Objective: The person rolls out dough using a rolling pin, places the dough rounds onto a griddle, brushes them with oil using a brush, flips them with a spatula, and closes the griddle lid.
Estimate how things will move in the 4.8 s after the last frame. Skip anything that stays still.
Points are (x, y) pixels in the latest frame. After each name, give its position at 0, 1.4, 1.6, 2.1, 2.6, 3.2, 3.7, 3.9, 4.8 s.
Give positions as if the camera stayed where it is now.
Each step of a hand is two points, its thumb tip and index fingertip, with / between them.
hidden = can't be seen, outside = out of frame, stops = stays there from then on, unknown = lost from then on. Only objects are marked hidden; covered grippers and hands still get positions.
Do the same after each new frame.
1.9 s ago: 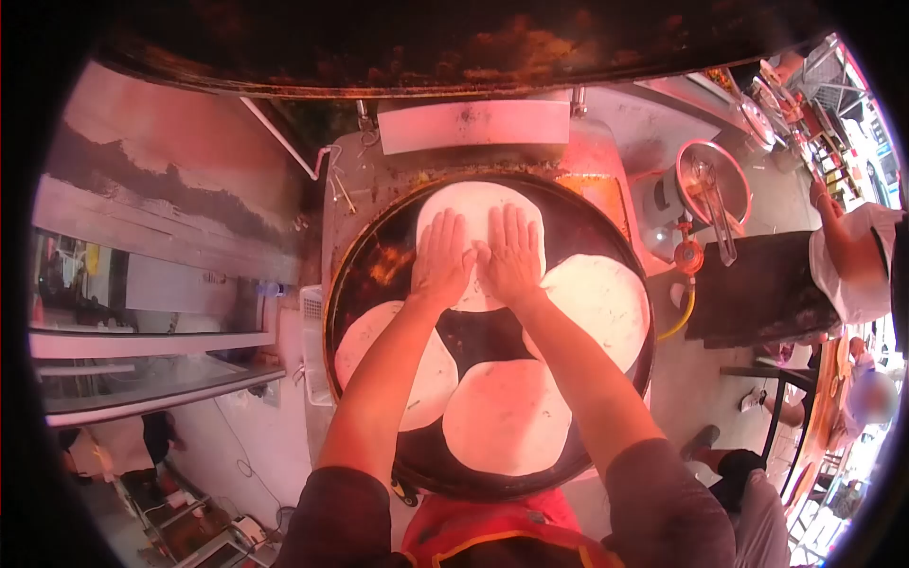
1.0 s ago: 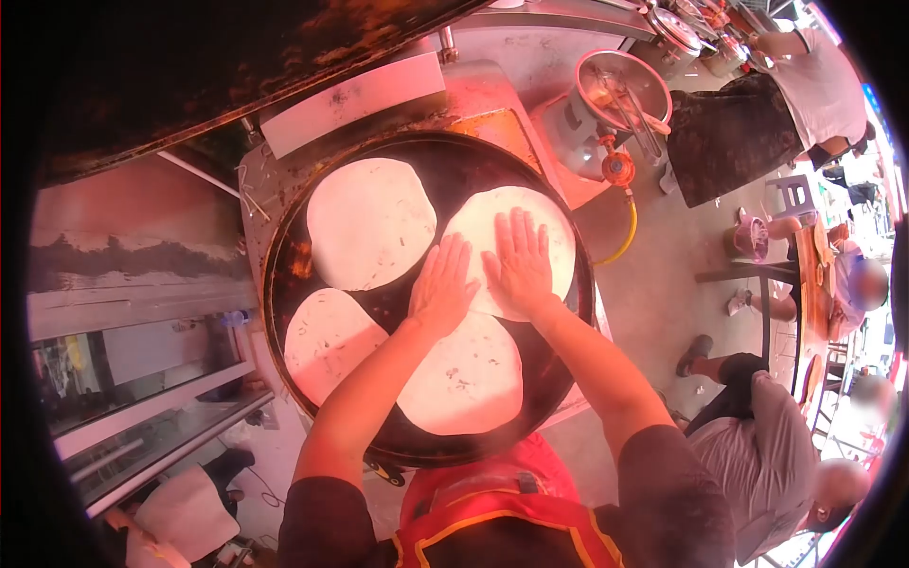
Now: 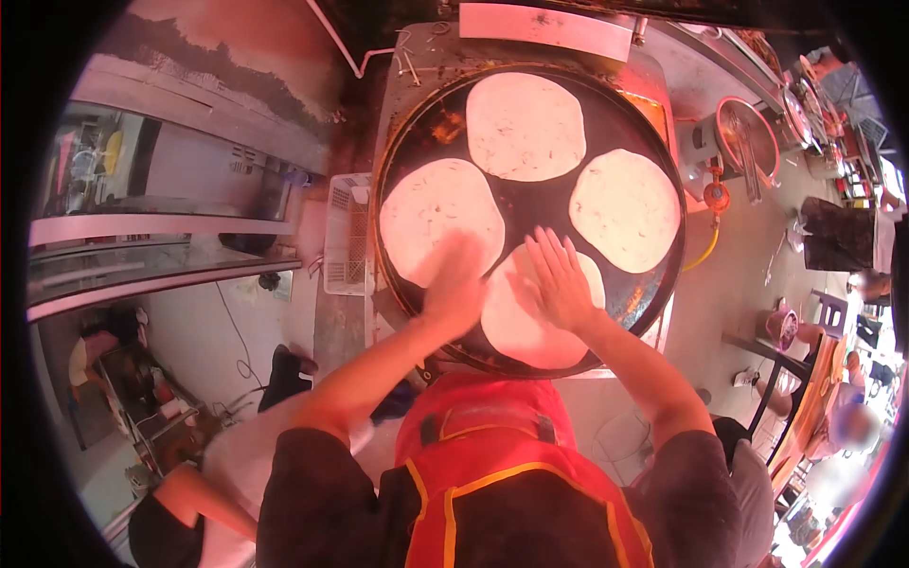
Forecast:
left hand: (487, 284)/(475, 244) (617, 198)/(622, 166) (611, 199)/(616, 167) (618, 195)/(622, 160) (376, 304)/(355, 273) (523, 350)/(521, 304) (494, 366)/(490, 331) (486, 390)/(469, 363) (183, 433)/(175, 430)
right hand: (520, 281)/(530, 238) (629, 208)/(660, 191) (624, 202)/(650, 181) (625, 217)/(648, 194) (590, 232)/(603, 199) (537, 306)/(543, 267) (644, 369)/(670, 341) (625, 342)/(638, 313) (198, 403)/(187, 389)

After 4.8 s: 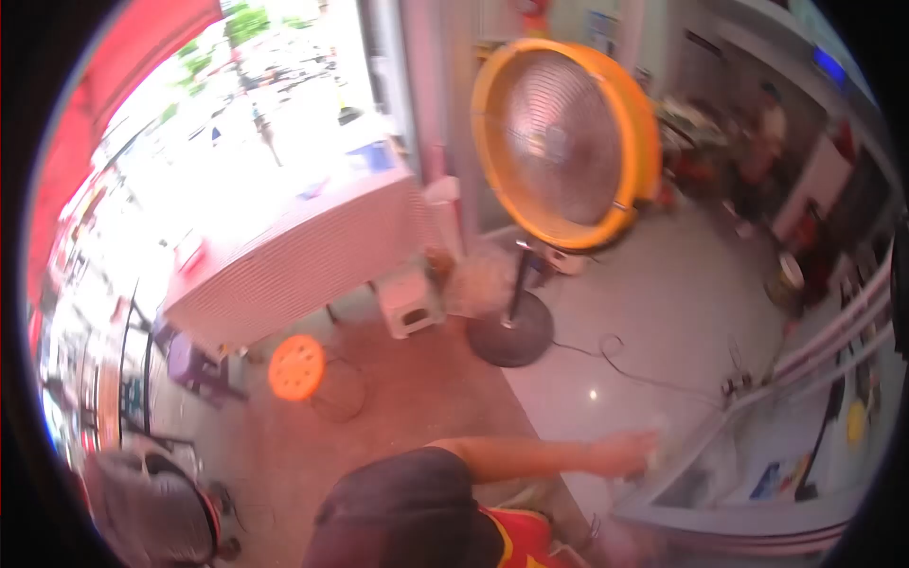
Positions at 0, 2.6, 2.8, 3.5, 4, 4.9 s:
steel oil pot: hidden hidden (780, 253) (708, 428) outside hidden
orange and blue basting brush: hidden (775, 192) (775, 192) (645, 456) outside outside

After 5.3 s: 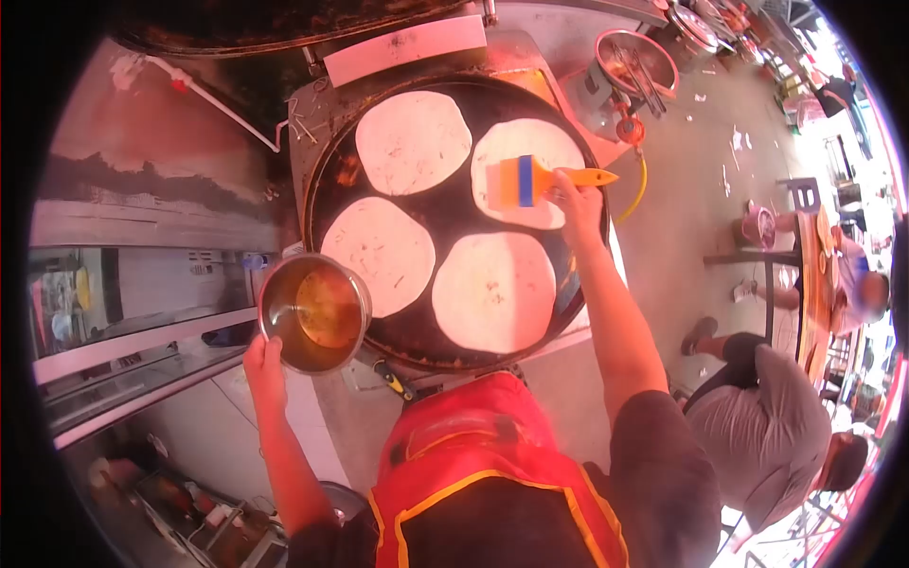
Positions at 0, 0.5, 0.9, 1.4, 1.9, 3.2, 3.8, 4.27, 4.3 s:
steel oil pot: (314, 312) (316, 320) (296, 309) (277, 333) (274, 335) (257, 339) (273, 331) (301, 295) (306, 293)
orange and blue basting brush: (547, 179) (464, 184) (579, 137) (408, 123) (350, 142) (368, 179) (431, 211) (387, 247) (375, 247)
left hand: (275, 336)/(278, 350) (278, 344)/(279, 361) (259, 330)/(264, 330) (246, 356)/(248, 372) (245, 357)/(251, 362) (233, 369)/(238, 373) (244, 361)/(250, 364) (264, 321)/(270, 325) (267, 319)/(273, 322)
right hand: (565, 176)/(562, 175) (473, 184)/(468, 170) (571, 146)/(574, 142) (401, 116)/(409, 120) (344, 144)/(346, 139) (363, 186)/(369, 187) (436, 206)/(433, 206) (377, 276)/(375, 258) (363, 275)/(363, 258)

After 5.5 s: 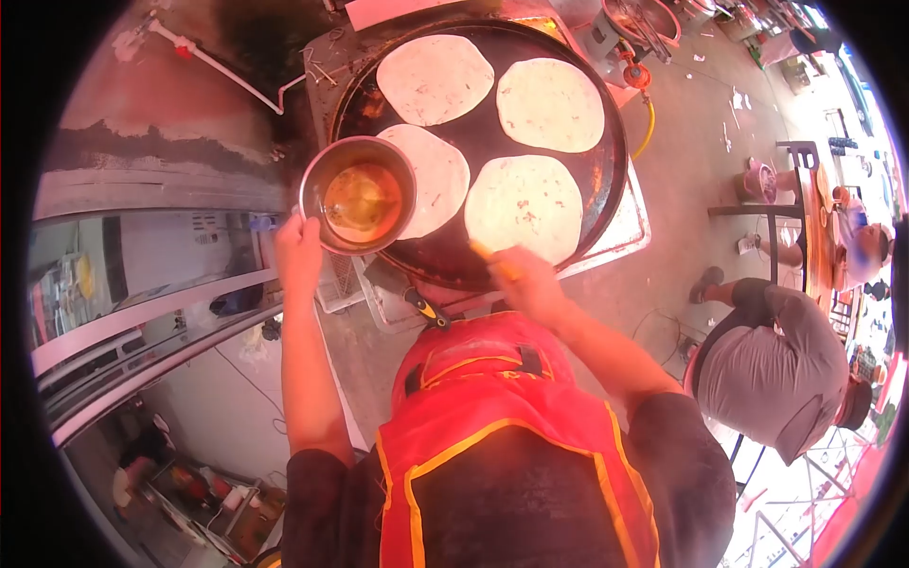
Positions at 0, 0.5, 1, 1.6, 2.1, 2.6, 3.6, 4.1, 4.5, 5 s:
steel oil pot: (358, 195) (358, 201) (336, 234) (307, 270) (296, 261) (330, 222) (414, 235) (395, 247) (381, 281) (391, 290)
orange and blue basting brush: (491, 258) (536, 195) (510, 62) (460, 15) (376, 225) (375, 214) stops
metal slotted spatula tongs: (648, 35) (648, 35) (648, 35) (648, 35) (648, 35) (648, 35) (697, 43) (635, 216) (600, 124) (563, 132)
left hand: (311, 219)/(309, 232) (313, 224)/(308, 240) (296, 268)/(300, 283) (279, 309)/(287, 316) (267, 300)/(271, 302) (295, 260)/(297, 262) (394, 279)/(389, 271) (363, 298)/(365, 289) (356, 338)/(360, 329) (371, 350)/(372, 338)
right hand: (505, 262)/(502, 249) (544, 190)/(544, 184) (514, 74)/(511, 66) (444, 30)/(447, 28) (373, 219)/(356, 215) (448, 109)/(448, 86) (701, 70)/(705, 56) (650, 245)/(639, 252) (604, 149)/(595, 149) (607, 178)/(605, 143)

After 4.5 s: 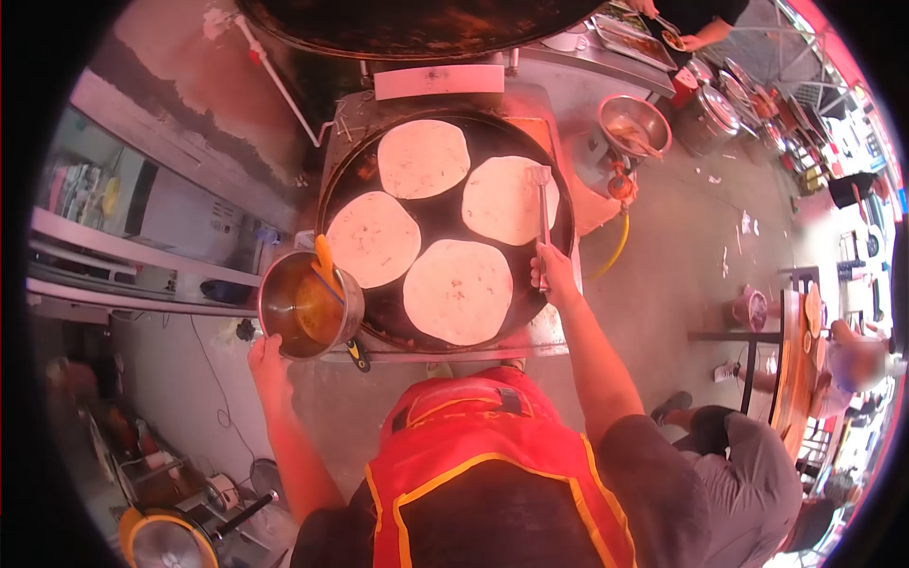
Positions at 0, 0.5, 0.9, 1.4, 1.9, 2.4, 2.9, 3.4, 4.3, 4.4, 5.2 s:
steel oil pot: (310, 304) (315, 313) (307, 325) (285, 352) (285, 351) (299, 367) (289, 372) (309, 350) (311, 355) (310, 355) (318, 339)
metal slotted spatula tongs: (543, 224) (499, 226) (462, 231) (432, 146) (427, 210) (390, 222) (388, 278) (560, 276) (527, 295) (559, 286) (557, 285)
left hand: (277, 336)/(282, 332) (284, 350)/(290, 344) (279, 363)/(284, 360) (268, 389)/(274, 383) (267, 389)/(272, 382) (280, 406)/(287, 401) (276, 410)/(281, 403) (290, 391)/(295, 386) (291, 395)/(295, 389) (291, 395)/(295, 389) (294, 377)/(298, 371)
right hand: (539, 249)/(534, 248) (531, 275)/(537, 242) (478, 255)/(474, 263) (438, 183)/(438, 175) (467, 243)/(466, 228) (419, 230)/(415, 230) (447, 288)/(425, 257) (604, 282)/(608, 291) (576, 324)/(566, 306) (603, 311)/(594, 307) (585, 309)/(586, 316)

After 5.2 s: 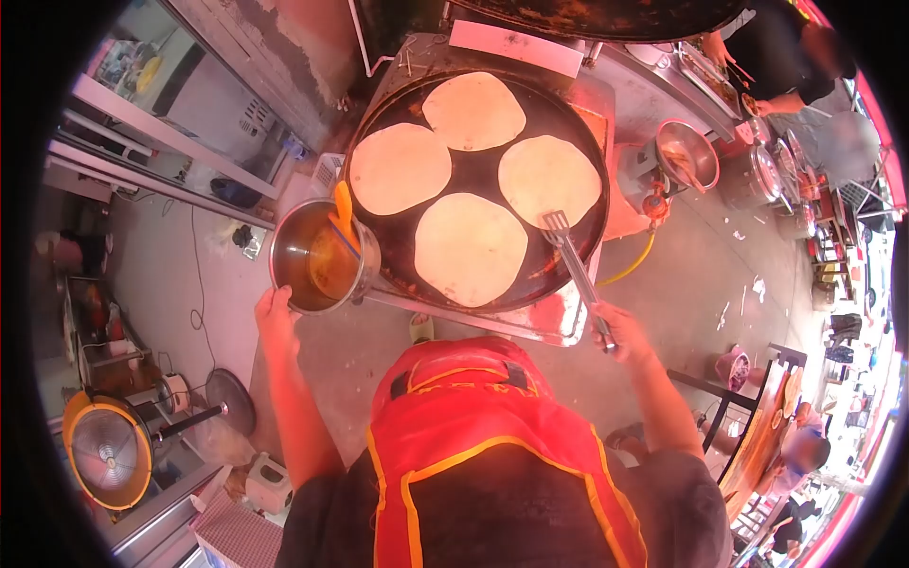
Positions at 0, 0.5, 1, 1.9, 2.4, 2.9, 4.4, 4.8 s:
steel oil pot: (322, 256) (312, 262) (291, 269) (281, 244) (337, 219) (384, 221) (428, 210) (447, 198)
metal slotted spatula tongs: (578, 274) (541, 230) (502, 193) (508, 187) (696, 157) (689, 154) (711, 190) (733, 169)
left hand: (285, 288)/(291, 283) (280, 299)/(285, 295) (263, 305)/(271, 299) (251, 272)/(255, 268) (295, 248)/(293, 246) (345, 247)/(343, 249) (394, 230)/(390, 240) (414, 212)/(412, 223)
right hand: (597, 307)/(596, 314) (566, 264)/(566, 275) (511, 214)/(511, 220) (524, 241)/(533, 232) (677, 182)/(693, 180) (676, 170)/(696, 163) (695, 183)/(694, 187) (704, 184)/(717, 190)

